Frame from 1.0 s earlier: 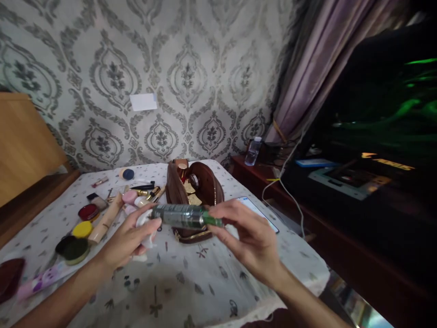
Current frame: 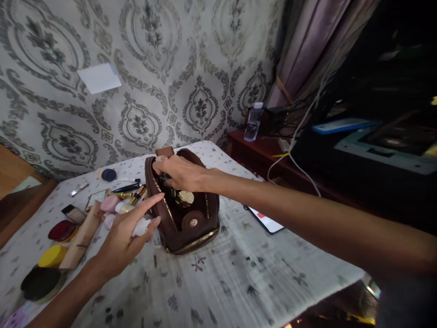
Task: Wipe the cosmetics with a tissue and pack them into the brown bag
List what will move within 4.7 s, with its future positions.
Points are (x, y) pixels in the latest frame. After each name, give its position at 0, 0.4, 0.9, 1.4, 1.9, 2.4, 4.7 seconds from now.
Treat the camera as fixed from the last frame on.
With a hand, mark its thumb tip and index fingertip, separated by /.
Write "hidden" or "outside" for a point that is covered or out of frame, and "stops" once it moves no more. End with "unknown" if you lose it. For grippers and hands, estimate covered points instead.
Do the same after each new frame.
crumpled white tissue: (141, 227) (143, 229) (144, 244) (128, 255) (116, 262) (112, 264) (38, 260)
pink tube with silver cap: (111, 221) (111, 221) (111, 221) (111, 221) (113, 233) (115, 236) (71, 297)
left hand: (158, 217)/(163, 197) (158, 220)/(164, 197) (157, 241)/(151, 202) (127, 279)/(131, 255) (104, 270)/(118, 258) (109, 262)/(115, 261) (27, 270)/(45, 242)
right hand: (167, 179)/(158, 177) (168, 180)/(160, 176) (168, 182)/(159, 175) (118, 272)/(111, 279) (129, 240)/(127, 221) (131, 245)/(124, 228) (77, 288)/(90, 286)

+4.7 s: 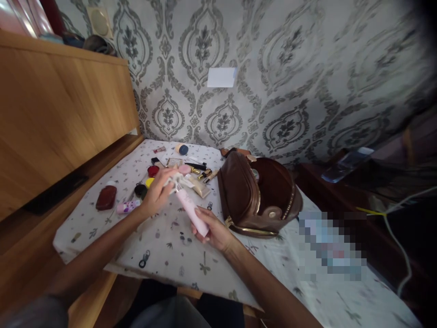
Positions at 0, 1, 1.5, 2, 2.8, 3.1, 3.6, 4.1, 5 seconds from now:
crumpled white tissue: (176, 181) (172, 201) (170, 210) (168, 219) (177, 215) (175, 216) (178, 205) (175, 219) (180, 214)
pink tube with silver cap: (192, 211) (191, 214) (195, 218) (193, 215) (183, 228) (177, 226) (190, 219) (190, 217) (188, 220)
right hand: (196, 209)/(188, 213) (187, 222)/(187, 201) (191, 221)/(185, 207) (194, 223)/(191, 200) (189, 226)/(188, 210) (197, 221)/(194, 214) (197, 227)/(203, 221) (198, 226)/(201, 219) (199, 230)/(200, 226)

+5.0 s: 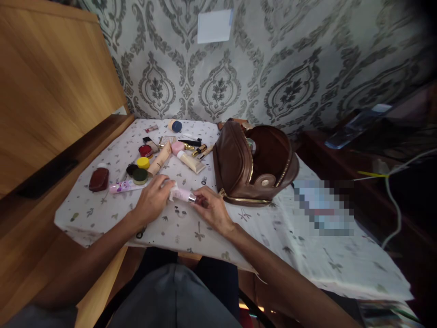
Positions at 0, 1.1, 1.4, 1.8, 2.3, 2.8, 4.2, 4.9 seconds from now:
crumpled white tissue: (172, 190) (179, 191) (180, 190) (158, 182) (189, 197) (156, 186) (192, 194) (174, 180)
left hand: (167, 188)/(175, 184) (172, 192)/(183, 190) (174, 194)/(184, 194) (152, 183)/(162, 183) (181, 198)/(193, 198) (150, 187)/(161, 187) (184, 197)/(196, 192) (169, 185)/(181, 180)
right hand: (191, 203)/(192, 199) (191, 200)/(193, 197) (191, 201)/(194, 197) (191, 199)/(193, 194) (191, 200)/(190, 193) (190, 199)/(189, 190) (193, 196)/(193, 188) (191, 199)/(195, 189)

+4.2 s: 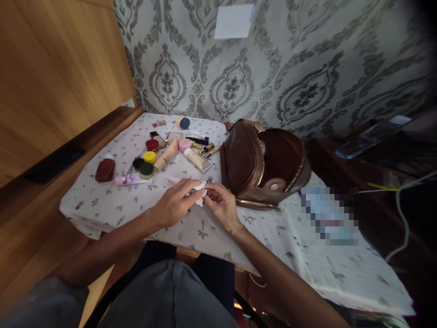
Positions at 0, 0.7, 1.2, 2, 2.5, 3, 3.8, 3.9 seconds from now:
crumpled white tissue: (199, 191) (182, 177) (173, 169) (180, 172) (202, 186) (176, 173) stops
left hand: (192, 194)/(204, 190) (177, 181)/(189, 177) (168, 173)/(178, 171) (175, 174)/(186, 172) (189, 184)/(204, 183) (172, 171)/(181, 170) stops

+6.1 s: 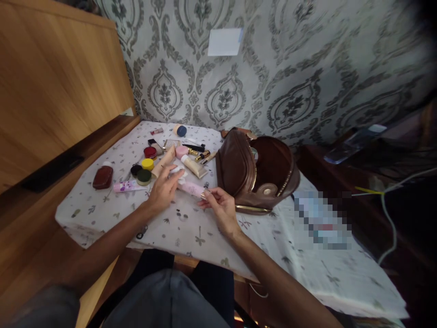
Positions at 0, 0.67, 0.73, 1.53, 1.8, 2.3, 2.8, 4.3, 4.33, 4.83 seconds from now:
crumpled white tissue: (179, 175) (167, 172) (167, 172) (168, 169) (169, 168) (162, 163) hidden (258, 136) stops
pink tube with silver cap: (190, 187) (191, 178) (191, 177) (187, 175) (192, 180) (192, 173) (203, 165) (295, 123) (292, 124) (259, 125)
left hand: (175, 180)/(185, 173) (166, 172)/(169, 164) (169, 171)/(171, 164) unknown
right hand: (204, 191)/(204, 194) (210, 188)/(208, 194) (209, 189)/(207, 194) (205, 195)/(206, 191) (208, 194)/(208, 191) (213, 190)/(212, 189) (217, 196)/(214, 191) (306, 109)/(301, 120) (302, 109)/(298, 119) (263, 120)/(259, 123)

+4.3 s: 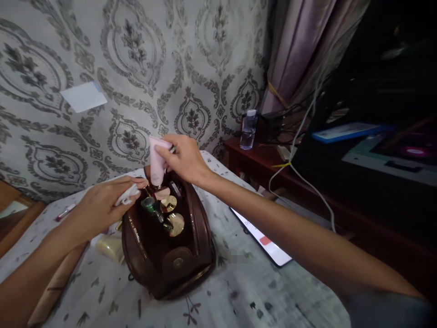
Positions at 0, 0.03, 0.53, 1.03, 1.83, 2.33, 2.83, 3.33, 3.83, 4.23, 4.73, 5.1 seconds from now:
crumpled white tissue: (128, 194) (129, 194) (128, 194) (128, 193) (127, 193) (134, 186) (139, 180) (139, 179) (130, 176) (126, 178) (119, 180) (123, 181)
pink tube with silver cap: (158, 162) (156, 163) (142, 169) (146, 172) (146, 176) (148, 177) (151, 179) (153, 180) (152, 177) (152, 175) stops
left hand: (143, 195)/(150, 185) (143, 195)/(150, 184) (144, 197)/(148, 186) (143, 194)/(150, 185) (138, 192)/(148, 187) (144, 186)/(146, 188) (152, 184)/(148, 181) (152, 184)/(147, 183) (144, 178)/(142, 180) (138, 178)/(140, 180) (132, 179)/(136, 179) (134, 179)/(140, 179)
right hand: (156, 145)/(161, 156) (154, 146)/(159, 156) (142, 164)/(142, 167) (147, 177)/(145, 179) (142, 173)/(140, 180) (143, 177)/(145, 178) (148, 177)/(146, 176) (148, 178)/(150, 178) (161, 180)/(150, 180) (154, 179)/(147, 181) (154, 175)/(148, 174) (157, 172)/(148, 177)

